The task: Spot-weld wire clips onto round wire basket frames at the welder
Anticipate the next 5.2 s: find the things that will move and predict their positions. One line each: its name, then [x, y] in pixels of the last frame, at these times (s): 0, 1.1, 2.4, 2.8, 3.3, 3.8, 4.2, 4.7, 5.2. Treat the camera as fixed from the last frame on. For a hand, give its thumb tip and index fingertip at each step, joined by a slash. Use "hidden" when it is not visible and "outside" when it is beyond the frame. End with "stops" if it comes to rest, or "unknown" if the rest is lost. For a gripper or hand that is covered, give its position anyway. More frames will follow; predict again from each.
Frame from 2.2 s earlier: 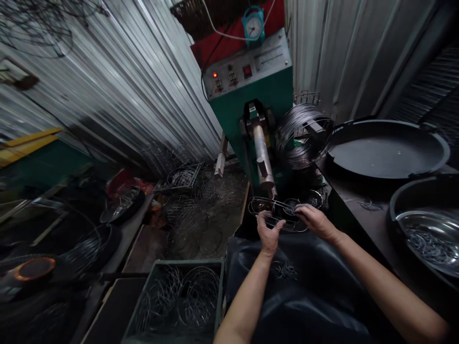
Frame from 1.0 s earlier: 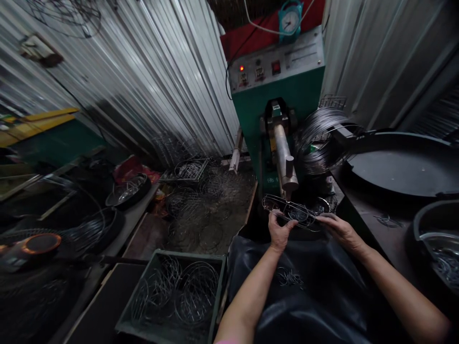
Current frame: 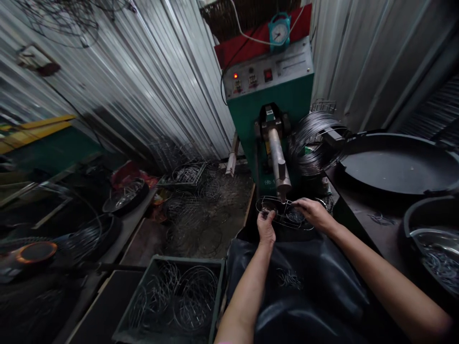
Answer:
round wire basket frame: [285, 213] [286, 215] [285, 218] [285, 215] [284, 216] [285, 216] [295, 217] [291, 218] [291, 216]
left hand: [273, 212]/[268, 212] [306, 239]/[283, 222] unknown
right hand: [295, 206]/[289, 208] [317, 222]/[315, 217] [309, 219]/[306, 216] [301, 213]/[298, 214] [296, 209]/[294, 211] [314, 221]/[312, 218] [314, 223]/[311, 223] [304, 217]/[302, 217] [307, 218]/[304, 217]

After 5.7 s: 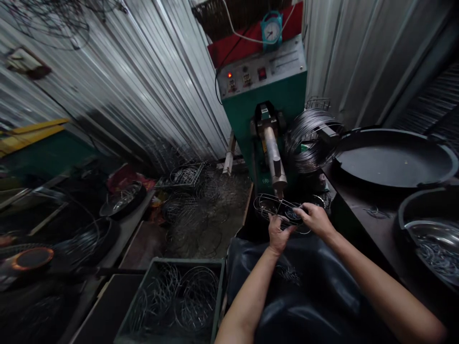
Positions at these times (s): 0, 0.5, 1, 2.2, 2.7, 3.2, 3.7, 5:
round wire basket frame: [281, 212] [286, 213] [285, 214] [283, 210] [282, 211] [286, 212] [285, 212] [288, 221]
left hand: [296, 225]/[290, 222] [303, 229]/[290, 219] [302, 227]/[289, 221] [281, 211]/[272, 210] [267, 210]/[264, 212] [266, 210]/[267, 212] [295, 216]/[281, 213] [284, 235]/[280, 214]
right hand: [293, 205]/[302, 217] [304, 211]/[303, 211] [315, 228]/[312, 228] [300, 212]/[297, 210] [294, 206]/[293, 208] [292, 203]/[291, 204] [315, 213]/[312, 211] [296, 214]/[293, 212]

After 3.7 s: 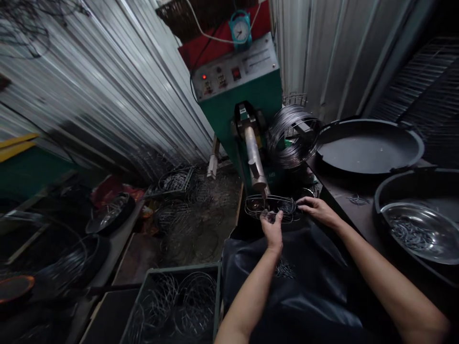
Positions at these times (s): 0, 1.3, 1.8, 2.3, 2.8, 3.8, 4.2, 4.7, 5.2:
round wire basket frame: [273, 207] [275, 217] [279, 218] [274, 206] stops
left hand: [280, 211]/[268, 209] [271, 231]/[265, 211] [274, 234]/[273, 219] [264, 214]/[263, 200] [260, 210]/[263, 196] [257, 204]/[267, 193] [255, 204]/[263, 192] [233, 239]/[228, 235] [239, 244]/[238, 240]
right hand: [297, 206]/[296, 205] [280, 209]/[278, 207] [284, 217]/[281, 215] [276, 199]/[274, 198] [274, 197]/[272, 196] [270, 201]/[274, 201] [270, 204]/[272, 200] [311, 258]/[304, 255] [277, 267]/[278, 257]

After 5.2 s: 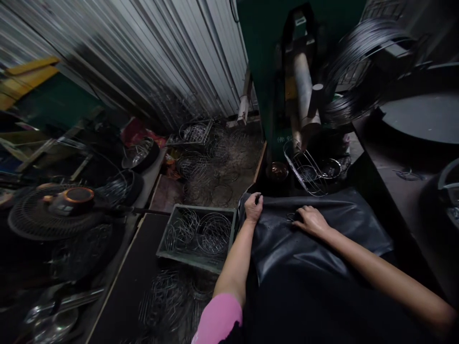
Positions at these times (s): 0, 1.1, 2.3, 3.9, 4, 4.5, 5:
left hand: [261, 196]/[260, 194] [261, 197]/[262, 193] [290, 220]/[292, 215] unknown
right hand: [295, 222]/[297, 214] [297, 216]/[299, 217] [319, 231]/[322, 232] unknown

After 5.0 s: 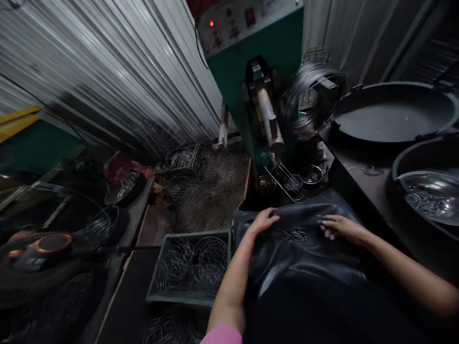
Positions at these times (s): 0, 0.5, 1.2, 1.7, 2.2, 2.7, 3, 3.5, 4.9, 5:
round wire basket frame: [283, 179] [283, 179] [283, 179] [283, 179] [287, 182] [283, 183] [272, 179] [258, 196] [265, 180] [267, 181]
left hand: [278, 218]/[278, 211] [278, 219]/[279, 212] [275, 212]/[277, 205] [278, 194]/[276, 190] [286, 198]/[306, 196] [283, 197]/[292, 197] [274, 199]/[282, 200] [251, 219]/[251, 216] [258, 201]/[246, 195] [258, 202]/[247, 196]
right hand: [319, 223]/[322, 225] [334, 226]/[335, 229] [325, 243]/[329, 250] [338, 214]/[337, 217] [333, 213]/[333, 215] [332, 215]/[333, 214] [330, 216]/[331, 213] [342, 214]/[340, 211] [341, 212]/[341, 211] [343, 210]/[343, 209]

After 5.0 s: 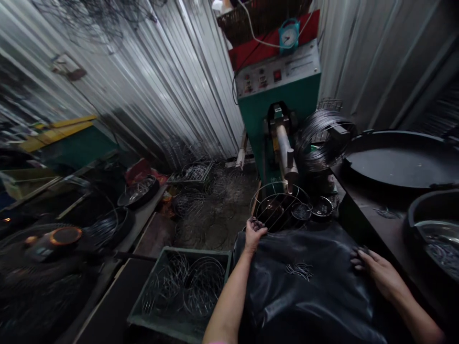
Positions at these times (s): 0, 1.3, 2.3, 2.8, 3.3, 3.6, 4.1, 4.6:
round wire basket frame: [278, 207] [286, 209] [281, 193] [277, 189] stops
left hand: [266, 227]/[256, 219] [266, 225]/[258, 220] [260, 195]/[256, 199] [258, 192]/[254, 196] [260, 192]/[255, 196] stops
right hand: [356, 251]/[356, 250] [358, 251]/[357, 248] [304, 206]/[299, 207] [297, 201]/[295, 202] [294, 203]/[293, 205] [294, 202]/[292, 203] [293, 200]/[292, 201] [294, 198]/[292, 199]

